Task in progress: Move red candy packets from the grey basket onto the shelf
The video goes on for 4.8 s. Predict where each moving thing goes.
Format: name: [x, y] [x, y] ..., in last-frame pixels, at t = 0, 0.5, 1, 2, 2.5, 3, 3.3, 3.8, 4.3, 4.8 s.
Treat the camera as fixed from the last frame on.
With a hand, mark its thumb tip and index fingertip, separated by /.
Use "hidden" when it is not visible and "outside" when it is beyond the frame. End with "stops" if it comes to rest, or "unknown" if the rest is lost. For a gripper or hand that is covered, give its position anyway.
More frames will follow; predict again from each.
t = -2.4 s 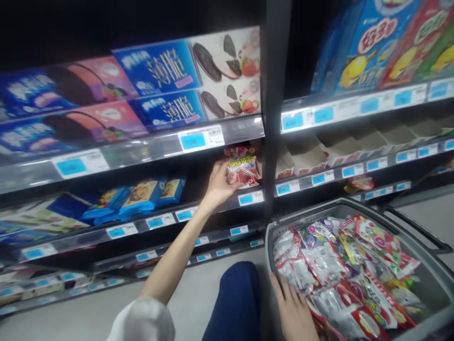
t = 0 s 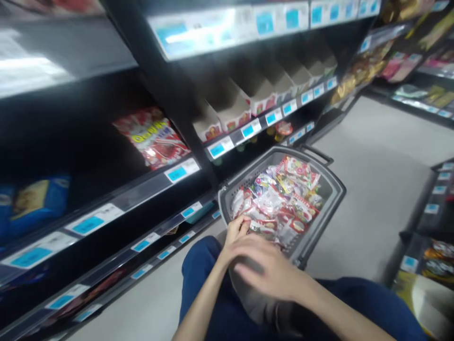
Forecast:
red and white QQ candy packet: hidden [246, 217] [265, 211] [274, 213] [272, 212] [295, 189] [284, 195] [245, 198] [244, 200] [257, 206]
left hand: [249, 220]/[251, 226] [230, 210]/[235, 207] [254, 224]/[251, 206] [240, 163]/[242, 148] [220, 136]/[223, 125] [268, 185]/[263, 160] [275, 221]/[265, 195] [256, 209]/[248, 197] [254, 212]/[246, 197] [262, 216]/[259, 198]
right hand: [241, 263]/[232, 250] [246, 229]/[249, 225] [275, 204]/[267, 220] [281, 206]/[285, 219] [283, 208]/[284, 221] [316, 187]/[304, 208] [306, 192]/[291, 210] [272, 210]/[263, 223] [267, 205]/[262, 219] [262, 209]/[259, 203]

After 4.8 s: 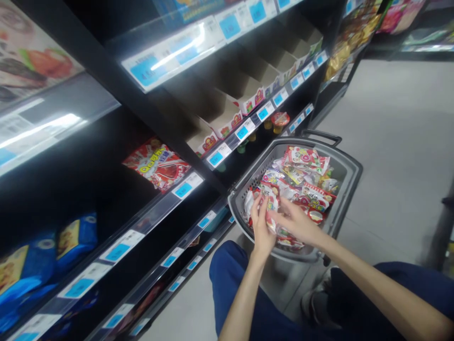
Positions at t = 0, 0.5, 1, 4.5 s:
red and white QQ candy packet: [267, 207] [279, 199] [279, 205] [159, 119]
left hand: [274, 215]/[267, 197] [273, 216]/[264, 198] [276, 224]/[272, 207] [271, 228]/[282, 222]
right hand: [271, 209]/[268, 203] [288, 188]/[284, 193] [268, 212]/[281, 186] [179, 116]/[186, 125]

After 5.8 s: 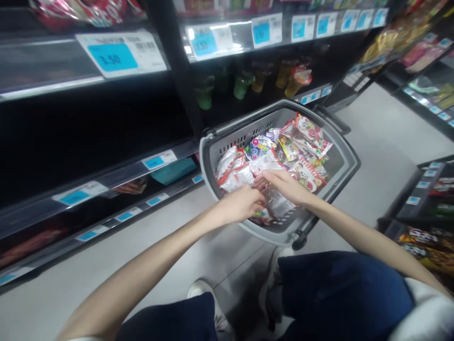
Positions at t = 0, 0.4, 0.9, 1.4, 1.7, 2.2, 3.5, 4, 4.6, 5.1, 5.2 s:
red and white QQ candy packet: [261, 189] [259, 184] [281, 158] [281, 157] [281, 157] [280, 156] stops
left hand: [259, 204]/[264, 210] [274, 161]/[271, 160] [277, 179]/[279, 150] [278, 180]/[277, 151] [276, 180]/[276, 153] [263, 174]/[279, 159] [272, 182]/[267, 176] [267, 175]/[267, 175] [268, 175]/[266, 174] [268, 174]/[266, 170] [269, 173]/[266, 164]
right hand: [260, 174]/[257, 187] [255, 202]/[249, 188] [290, 143]/[272, 150] [294, 141]/[272, 146] [291, 141]/[272, 145] [295, 141]/[272, 145] [315, 140]/[287, 138] stops

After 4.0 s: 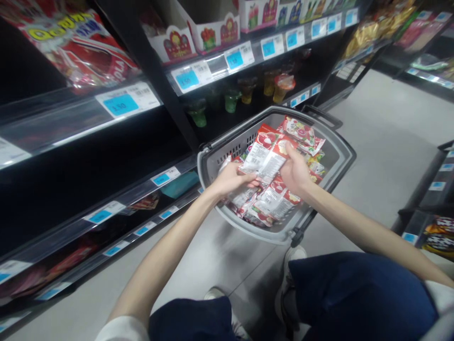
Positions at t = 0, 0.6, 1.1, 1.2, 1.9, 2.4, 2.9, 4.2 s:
red and white QQ candy packet: [267, 155] [266, 155] [266, 155] [266, 155] [279, 156] [263, 149] [267, 150] [258, 151]
left hand: [258, 177]/[258, 177] [259, 177]/[258, 176] [259, 176]/[258, 173] [259, 175]/[257, 167] [263, 170]/[262, 155] [243, 150]/[259, 168] [264, 176]/[260, 168] [251, 175]/[259, 155]

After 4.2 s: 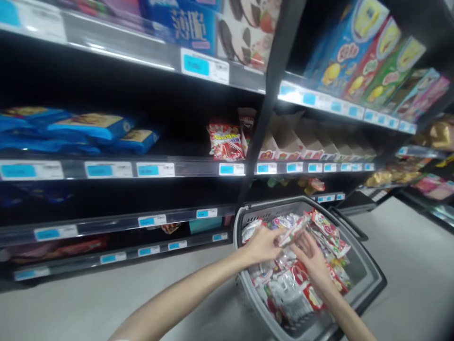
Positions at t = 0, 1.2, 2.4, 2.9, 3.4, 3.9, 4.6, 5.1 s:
red and white QQ candy packet: [294, 231] [302, 198] [262, 129] [259, 124] [254, 129] stops
left hand: [280, 249]/[291, 234] [278, 232]/[280, 220] [280, 256]/[294, 247] [282, 257]/[294, 249] [280, 254]/[288, 252] [274, 240]/[277, 242] [268, 245]/[278, 245] [277, 227]/[273, 231]
right hand: [292, 244]/[297, 230] [289, 206]/[291, 194] [251, 145]/[250, 144] [251, 146]/[249, 145] [258, 129]/[261, 130] [285, 209]/[280, 209] [280, 249]/[280, 242] [280, 230]/[273, 231]

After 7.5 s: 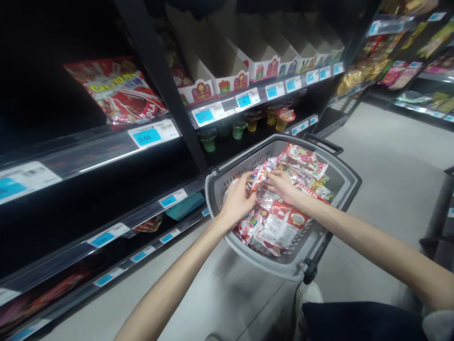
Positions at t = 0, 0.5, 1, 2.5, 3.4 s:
red QQ cola candy packet: [262, 176] [257, 179] [254, 184] [253, 185] [250, 165]
left hand: [252, 194]/[255, 174] [267, 206]/[264, 208] [262, 213]/[259, 216] [263, 214]/[264, 215] [245, 181]/[244, 177]
right hand: [264, 168]/[269, 171] [267, 164]/[255, 168] [262, 167]/[255, 174] stops

